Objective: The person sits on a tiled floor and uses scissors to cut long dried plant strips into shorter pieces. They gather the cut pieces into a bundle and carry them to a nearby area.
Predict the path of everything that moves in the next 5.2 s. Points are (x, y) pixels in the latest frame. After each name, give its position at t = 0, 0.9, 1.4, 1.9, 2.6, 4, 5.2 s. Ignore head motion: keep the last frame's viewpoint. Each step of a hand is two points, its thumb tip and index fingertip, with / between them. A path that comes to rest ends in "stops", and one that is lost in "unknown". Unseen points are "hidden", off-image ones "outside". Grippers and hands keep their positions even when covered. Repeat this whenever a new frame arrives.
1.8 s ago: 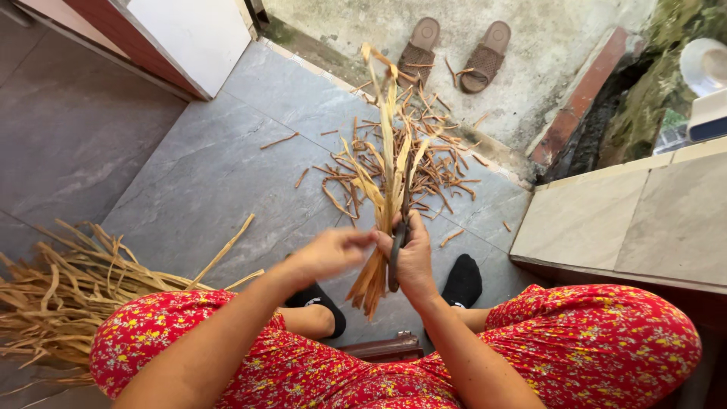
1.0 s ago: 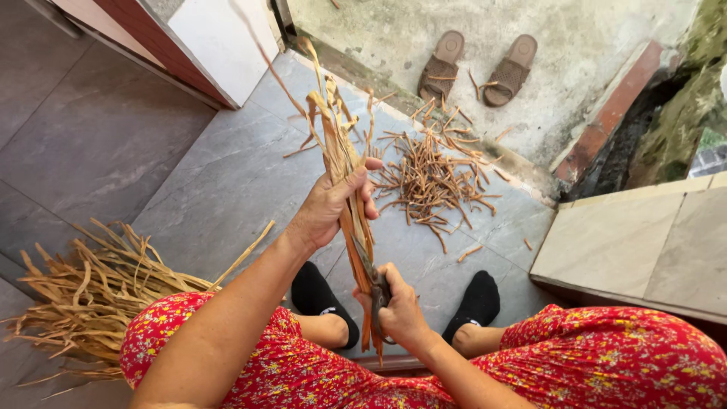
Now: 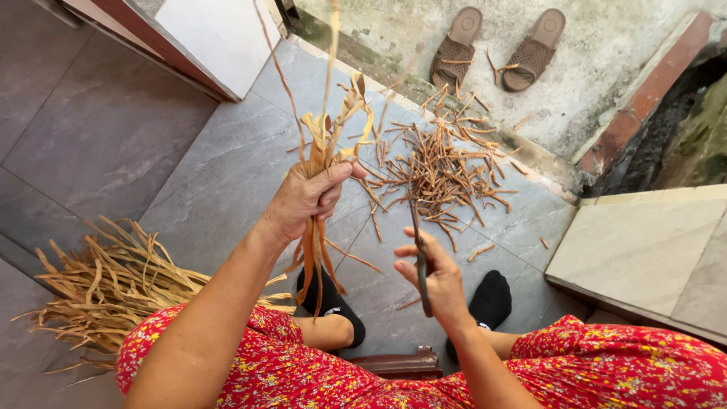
black metal scissors: (420, 257) (437, 242) (424, 238) (415, 249) (446, 228) (464, 225) (450, 228)
small bunch of dried strips: (318, 187) (332, 209) (337, 214) (332, 221) (322, 224) (302, 196) (277, 183)
left hand: (347, 167)/(361, 177) (368, 209)/(375, 218) (364, 225)/(358, 224) (359, 238)/(359, 228) (346, 246)/(346, 234) (315, 206)/(334, 187) (289, 182)/(313, 185)
right hand: (396, 266)/(407, 232) (409, 252)/(418, 228) (401, 263)/(420, 224) (392, 261)/(401, 239) (431, 239)/(429, 217) (449, 231)/(444, 216) (439, 235)/(430, 226)

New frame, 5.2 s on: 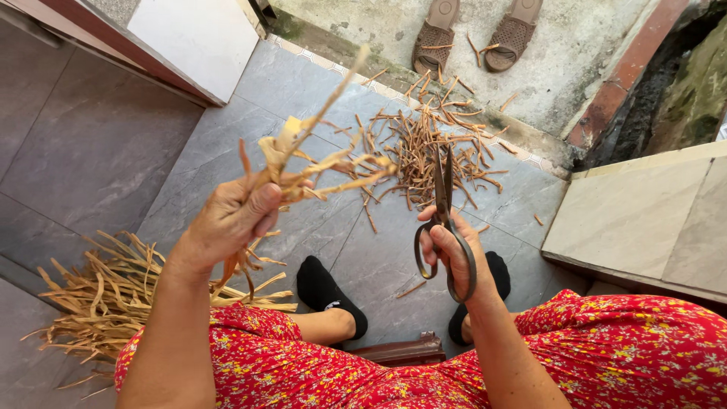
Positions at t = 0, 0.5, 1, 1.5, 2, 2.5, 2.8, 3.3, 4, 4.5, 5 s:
black metal scissors: (443, 220) (407, 233) (421, 220) (404, 229) (420, 219) (394, 229) (401, 234) (412, 220) (399, 231) (418, 224) (407, 220)
small bunch of dried strips: (264, 191) (245, 184) (250, 199) (252, 193) (279, 207) (284, 213) (330, 241) (310, 222) (306, 226) (267, 201) (247, 192)
left hand: (274, 189)/(301, 189) (239, 176)/(284, 177) (235, 196)/(286, 202) (234, 180)/(288, 188) (265, 197)/(319, 209) (269, 207)/(326, 223) (322, 233)/(368, 253) (295, 212)/(354, 227) (284, 207)/(351, 227) (238, 169)/(301, 176) (215, 157)/(277, 157)
right hand: (433, 228)/(424, 219) (407, 236)/(390, 231) (429, 214)/(405, 220) (411, 225)/(388, 232) (428, 212)/(403, 217) (398, 229)/(379, 229) (403, 228)/(383, 226) (414, 214)/(394, 218) (393, 226)/(380, 226) (399, 223)/(401, 213) (393, 222)/(393, 219)

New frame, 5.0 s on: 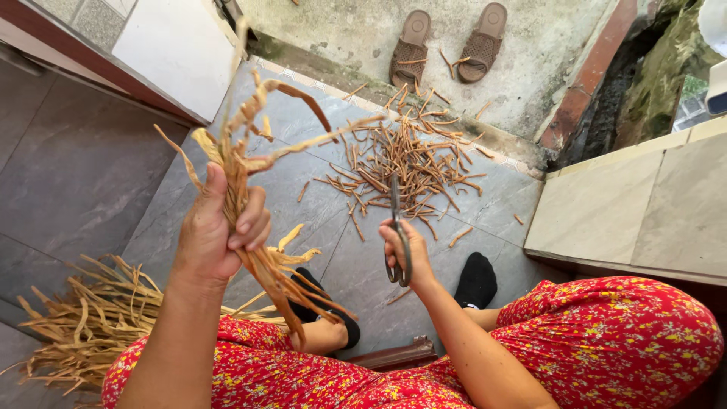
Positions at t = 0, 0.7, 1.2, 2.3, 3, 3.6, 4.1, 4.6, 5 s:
black metal scissors: (396, 227) (402, 247) (409, 229) stops
small bunch of dried strips: (236, 199) (231, 174) (267, 159) (348, 159) (178, 169) (194, 406) (226, 357) hidden hidden
large bundle of dried strips: (108, 320) (108, 320) (108, 320) (108, 320) (108, 320) (108, 320) (108, 320) (110, 299) (103, 227)
single long dried strip: hidden hidden hidden hidden (416, 116) (355, 129) (286, 175) (285, 164) (285, 164)
left hand: (205, 165)/(265, 166) (206, 133)/(239, 125) (246, 125)/(267, 109) (367, 177)/(367, 177) (160, 102)/(178, 116) (210, 397)/(223, 399) (259, 342)/(248, 367) (266, 320)/(252, 342) (249, 229)/(247, 233)
right hand: (383, 230)/(384, 227) (404, 264)/(413, 242) (345, 231)/(341, 179) (362, 130)/(357, 140) (408, 141)/(397, 138) (348, 177)/(342, 178) (310, 224)/(306, 201) (263, 299)/(263, 272) (252, 211)/(258, 198)

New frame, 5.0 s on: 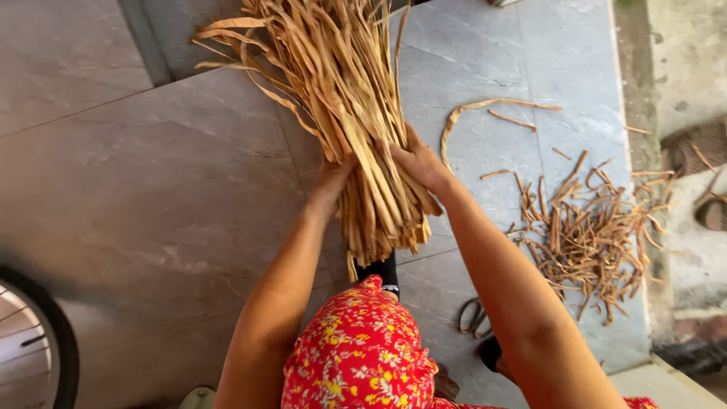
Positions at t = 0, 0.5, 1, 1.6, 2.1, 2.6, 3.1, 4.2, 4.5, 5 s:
large bundle of dried strips: (346, 108) (378, 63) (383, 90) (578, 42) (455, 59) (338, 166) (357, 163) (354, 221) (358, 221) (369, 231)
single long dried strip: (449, 125) (449, 125) (449, 125) (449, 125) (449, 125) (449, 125) (449, 125) (449, 125) (454, 134) (464, 168)
left hand: (359, 151)/(341, 134) (338, 115)/(324, 113) (361, 151)/(375, 153) (376, 165)/(378, 130) (368, 152)/(365, 127) (354, 220)/(354, 212) (357, 251)/(355, 231) (339, 172)/(327, 188) (347, 166)/(333, 176) (370, 189)/(370, 204)
right hand: (389, 145)/(396, 124) (400, 110)/(418, 94) (392, 156)/(407, 122) (411, 174)/(426, 99) (407, 168)/(427, 81) (375, 219)/(352, 144) (368, 193)/(368, 131) (401, 228)/(400, 217) (460, 227)/(471, 218) (427, 220)/(430, 212)

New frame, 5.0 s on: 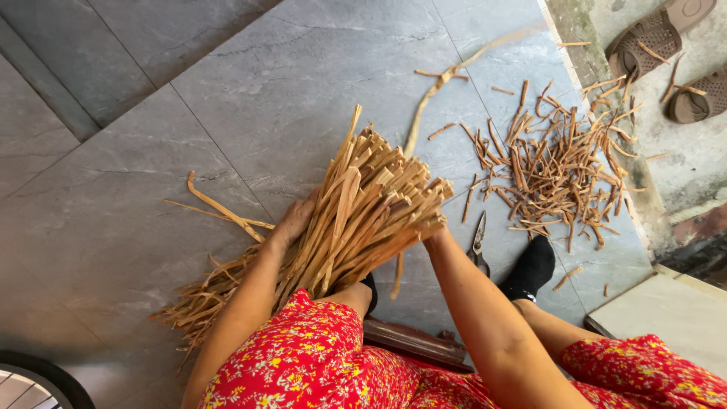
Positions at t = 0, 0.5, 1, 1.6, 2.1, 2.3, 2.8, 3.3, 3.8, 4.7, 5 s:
large bundle of dried strips: (324, 233) (328, 232) (320, 229) (312, 223) (304, 227) (298, 234) (296, 234) (288, 233) (265, 221) (257, 219) (252, 225)
single long dried strip: (413, 131) (290, 157) (302, 141) (297, 133) (281, 161) (314, 167) (339, 174) (337, 181) (348, 180) (337, 182) (345, 190)
left hand: (316, 187)/(328, 197) (316, 190)/(331, 204) (311, 160)/(319, 166) (312, 147)/(302, 152) (303, 171)/(317, 173) (327, 165)/(327, 161) (334, 182)/(335, 168) (328, 168)/(330, 167) (345, 167)/(341, 153) (343, 178)/(335, 176) (339, 178)/(335, 173)
right hand: (393, 195)/(394, 184) (390, 190)/(388, 180) (397, 216)/(396, 212) (396, 239)/(390, 240) (375, 252)/(369, 240) (344, 252)/(344, 241) (334, 170)/(339, 175) (333, 183)/(321, 147) (345, 172)/(343, 172) (338, 206)/(323, 192) (340, 172)/(323, 153)

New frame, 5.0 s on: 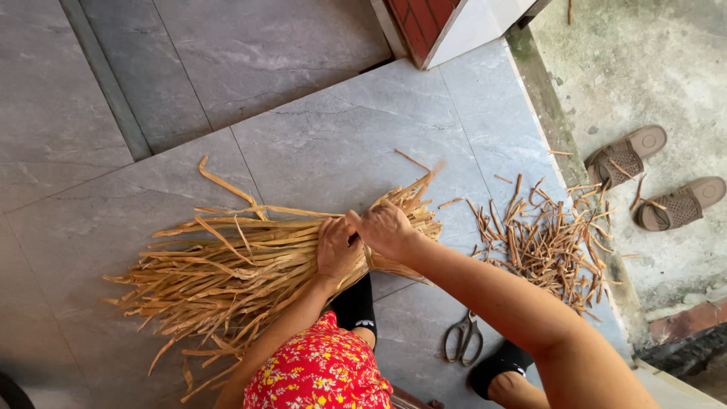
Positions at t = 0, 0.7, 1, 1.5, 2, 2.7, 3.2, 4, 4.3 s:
black metal scissors: (467, 327) (467, 327) (467, 327) (467, 327) (467, 327) (467, 327) (467, 327) (487, 324) (472, 341)
large bundle of dried strips: (278, 261) (276, 256) (284, 258) (284, 253) (289, 256) (291, 250) (290, 247) (300, 253) (281, 266)
single long dried strip: (366, 244) (364, 238) (367, 243) (364, 239) (366, 231) (357, 218) (360, 222) (372, 235) (360, 231)
left hand: (362, 233)/(360, 228) (366, 233)/(361, 228) (367, 234)/(367, 230) (367, 229)/(358, 216) (361, 226)/(353, 221) (356, 230)/(358, 222) (356, 232)/(353, 226) (340, 284)/(342, 215) (327, 274)/(315, 219)
right hand: (365, 227)/(354, 208) (362, 214)/(369, 209) (375, 239)/(386, 237) (358, 207)/(366, 204) (372, 228)/(377, 223) (363, 227)/(370, 221) (366, 230)/(367, 224) (447, 339)/(470, 325) (451, 328)/(477, 324)

